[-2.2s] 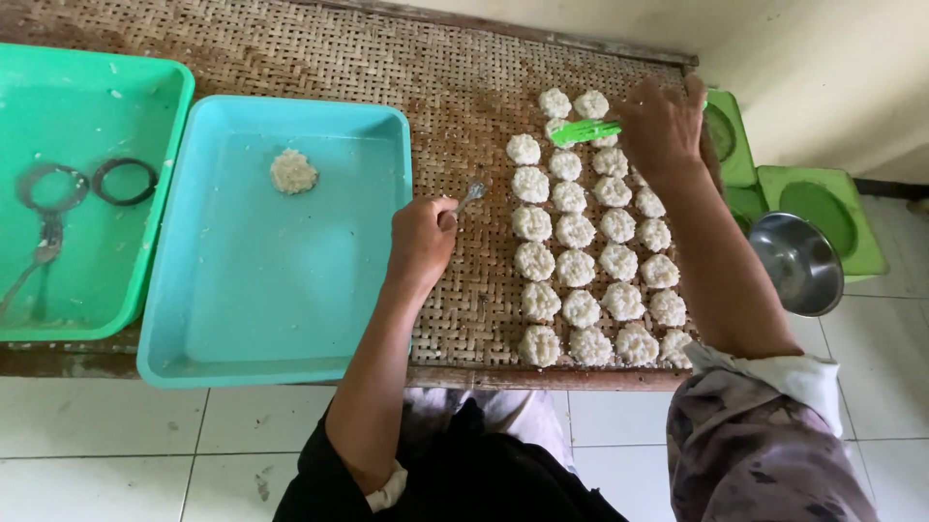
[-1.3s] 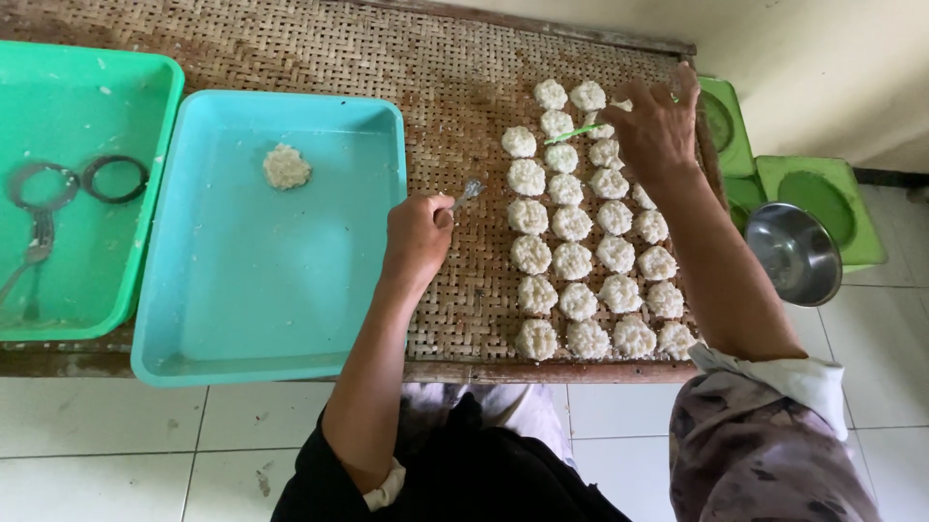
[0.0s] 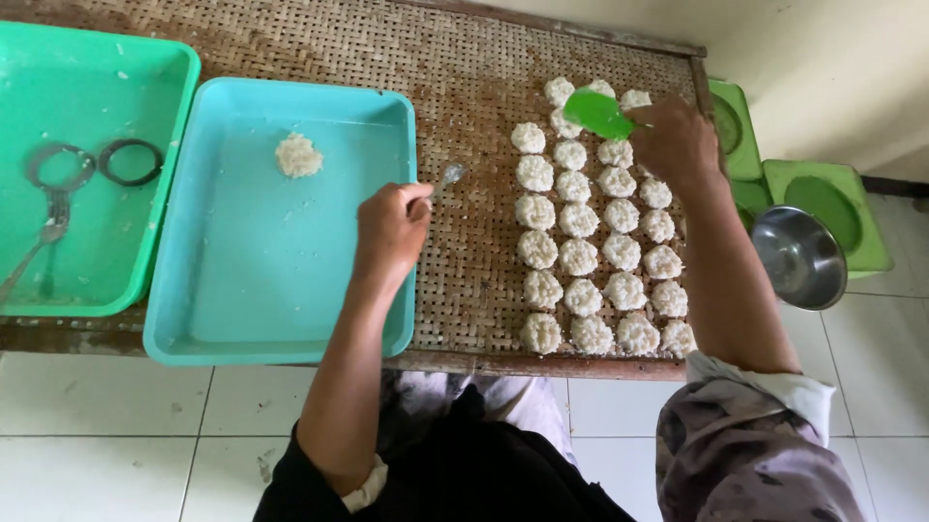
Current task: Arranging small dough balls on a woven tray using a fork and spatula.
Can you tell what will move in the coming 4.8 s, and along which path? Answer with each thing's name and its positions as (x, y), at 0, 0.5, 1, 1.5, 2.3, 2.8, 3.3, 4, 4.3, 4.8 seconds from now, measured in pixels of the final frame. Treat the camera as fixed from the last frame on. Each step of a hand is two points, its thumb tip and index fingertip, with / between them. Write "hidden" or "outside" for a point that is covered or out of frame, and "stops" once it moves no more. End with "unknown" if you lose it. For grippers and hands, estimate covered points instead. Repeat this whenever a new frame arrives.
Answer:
green plastic spatula: (613, 120) (463, 139) (338, 207) (321, 184) (316, 98) (304, 113) (268, 148) (265, 185) (308, 153) (300, 137)
metal fork: (438, 187) (259, 209) (201, 238) (195, 242) (212, 247) (207, 250) (207, 250) (190, 243) (195, 244) (200, 247)
left hand: (423, 210)/(430, 190) (252, 233)/(258, 220) (201, 270)/(203, 245) (197, 274)/(196, 247) (221, 283)/(205, 257) (215, 286)/(201, 261) (215, 286)/(201, 262) (202, 283)/(183, 256) (203, 280)/(190, 254) (207, 281)/(193, 256)
right hand: (644, 127)/(627, 112) (490, 150)/(470, 131) (373, 202)/(369, 204) (358, 188)/(355, 189) (359, 64)/(354, 81) (319, 88)/(327, 93) (298, 113)/(290, 118) (279, 165)/(260, 187) (341, 126)/(303, 144) (314, 105)/(292, 123)

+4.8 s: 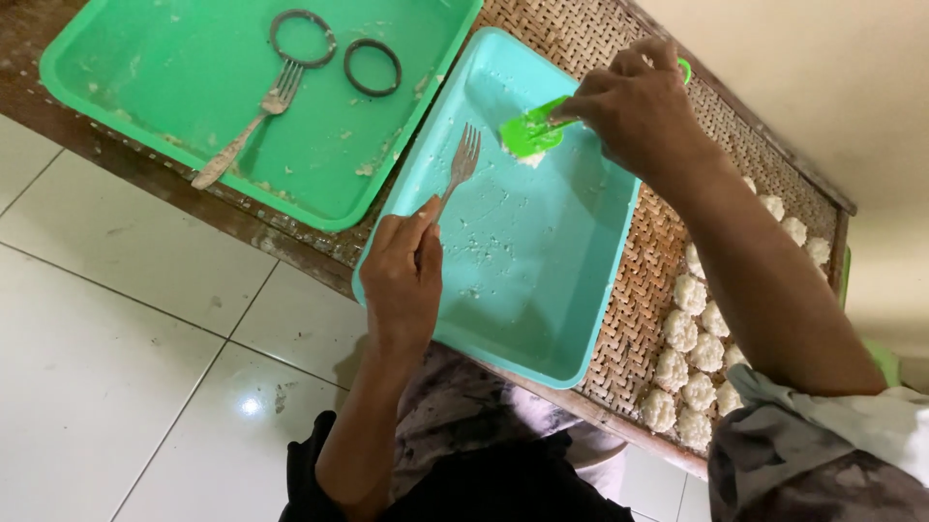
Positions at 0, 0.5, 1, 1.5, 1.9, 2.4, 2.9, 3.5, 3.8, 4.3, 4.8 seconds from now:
green plastic spatula: (552, 120) (590, 137) (600, 133) (563, 108) (557, 95) (572, 116) (586, 116) (571, 158) (571, 155) (555, 128) (565, 147)
right hand: (589, 101)/(556, 104) (619, 132)/(600, 123) (634, 129)/(623, 120) (606, 102)/(584, 90) (599, 82)/(580, 76) (615, 101)/(599, 96) (635, 101)/(606, 83) (608, 146)/(594, 142) (607, 144)/(586, 148) (593, 115)/(581, 116) (599, 129)/(581, 124)

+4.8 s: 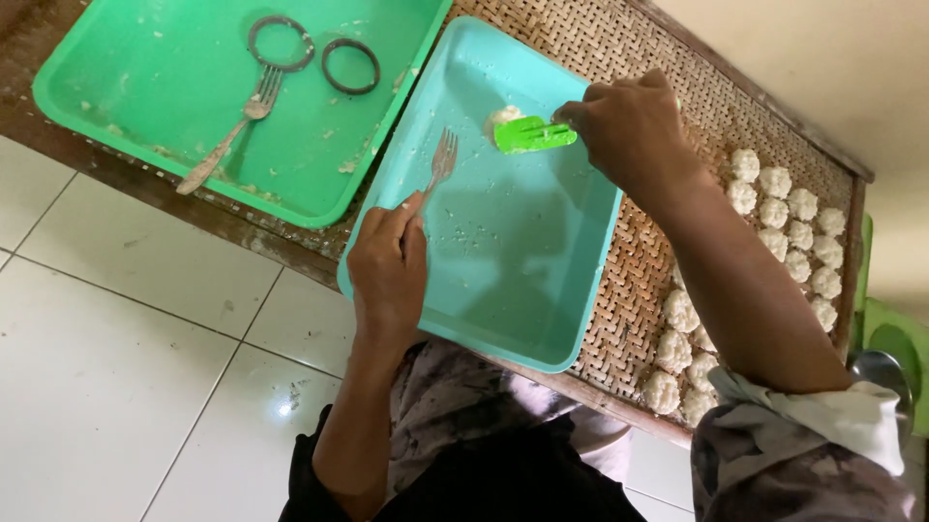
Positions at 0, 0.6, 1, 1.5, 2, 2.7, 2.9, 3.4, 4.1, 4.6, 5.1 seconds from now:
green plastic spatula: (549, 133) (556, 150) (595, 130) (578, 118) (562, 127) (609, 121) (723, 133) (746, 182) (728, 178) (749, 186) (781, 183)
metal fork: (430, 190) (461, 193) (454, 165) (453, 141) (451, 145) (538, 104) (672, 99) (711, 145) (708, 161) (700, 161) (707, 150)
white dough ball: (504, 122) (504, 122) (504, 122) (504, 122) (505, 126) (589, 89) (732, 93) (755, 152) (743, 153) (733, 164) (733, 164)
left hand: (416, 225)/(419, 197) (442, 208)/(453, 196) (436, 184)/(441, 174) (438, 161)/(441, 151) (432, 164)/(438, 156) (509, 133)/(521, 110) (638, 121)/(658, 102) (686, 151)/(701, 147) (681, 167)/(700, 166) (680, 167)/(684, 172) (683, 158)/(696, 150)
right hand: (582, 112)/(563, 109) (580, 152)/(581, 156) (622, 130)/(610, 120) (602, 104)/(591, 99) (582, 124)/(570, 116) (628, 136)/(613, 113) (748, 146)/(732, 122) (763, 191)/(751, 181) (745, 185)/(750, 215) (774, 195)/(774, 225) (801, 200)/(792, 192)

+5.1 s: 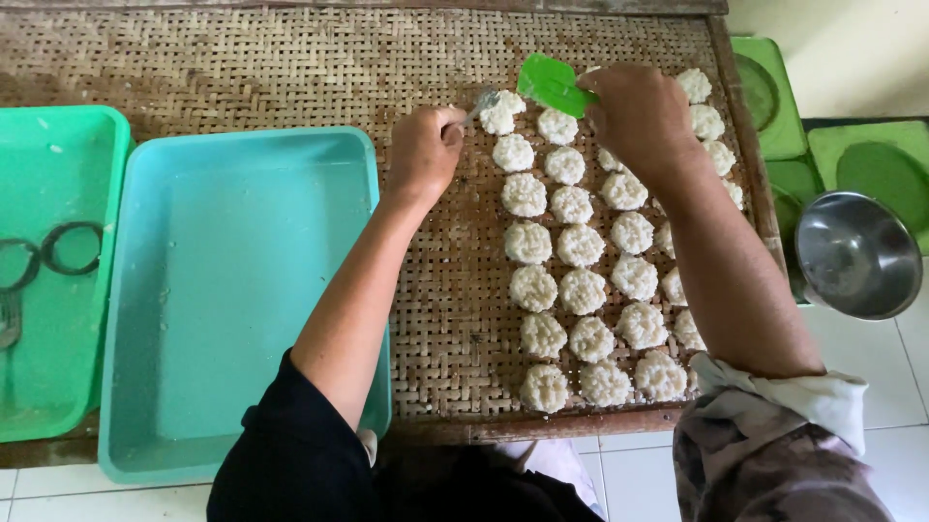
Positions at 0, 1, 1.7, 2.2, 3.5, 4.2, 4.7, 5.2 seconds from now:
green plastic spatula: (566, 91) (550, 123) (552, 115) (558, 111) (549, 122) (545, 113) (531, 115) (530, 104)
metal fork: (473, 112) (480, 127) (501, 128) (499, 122) (446, 115) (433, 121) (439, 130) (451, 142)
left hand: (455, 136)/(464, 117) (463, 143)/(477, 132) (481, 146)/(492, 125) (474, 143)/(488, 123) (429, 134)/(438, 121) (421, 140)/(426, 125) (426, 152)/(432, 137) (439, 163)/(445, 147)
right hand: (596, 96)/(586, 92) (573, 136)/(568, 119) (575, 129)/(572, 117) (578, 121)/(581, 117) (576, 139)/(581, 137) (586, 125)/(585, 123) (584, 132)/(575, 131) (575, 105)/(566, 113)

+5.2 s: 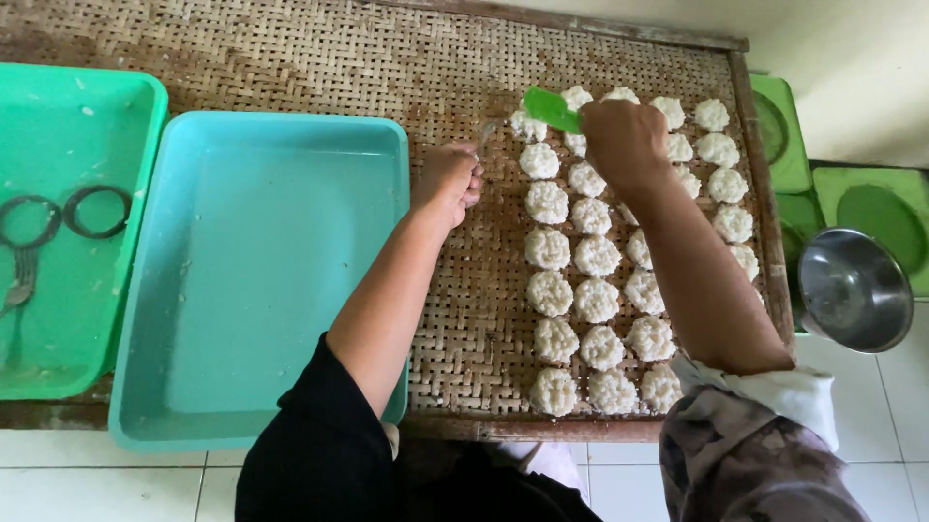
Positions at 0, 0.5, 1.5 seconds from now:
green plastic spatula: (560, 113) (554, 111) (582, 120)
right hand: (604, 118)/(595, 125) (608, 117)/(609, 127) (626, 125)/(628, 143)

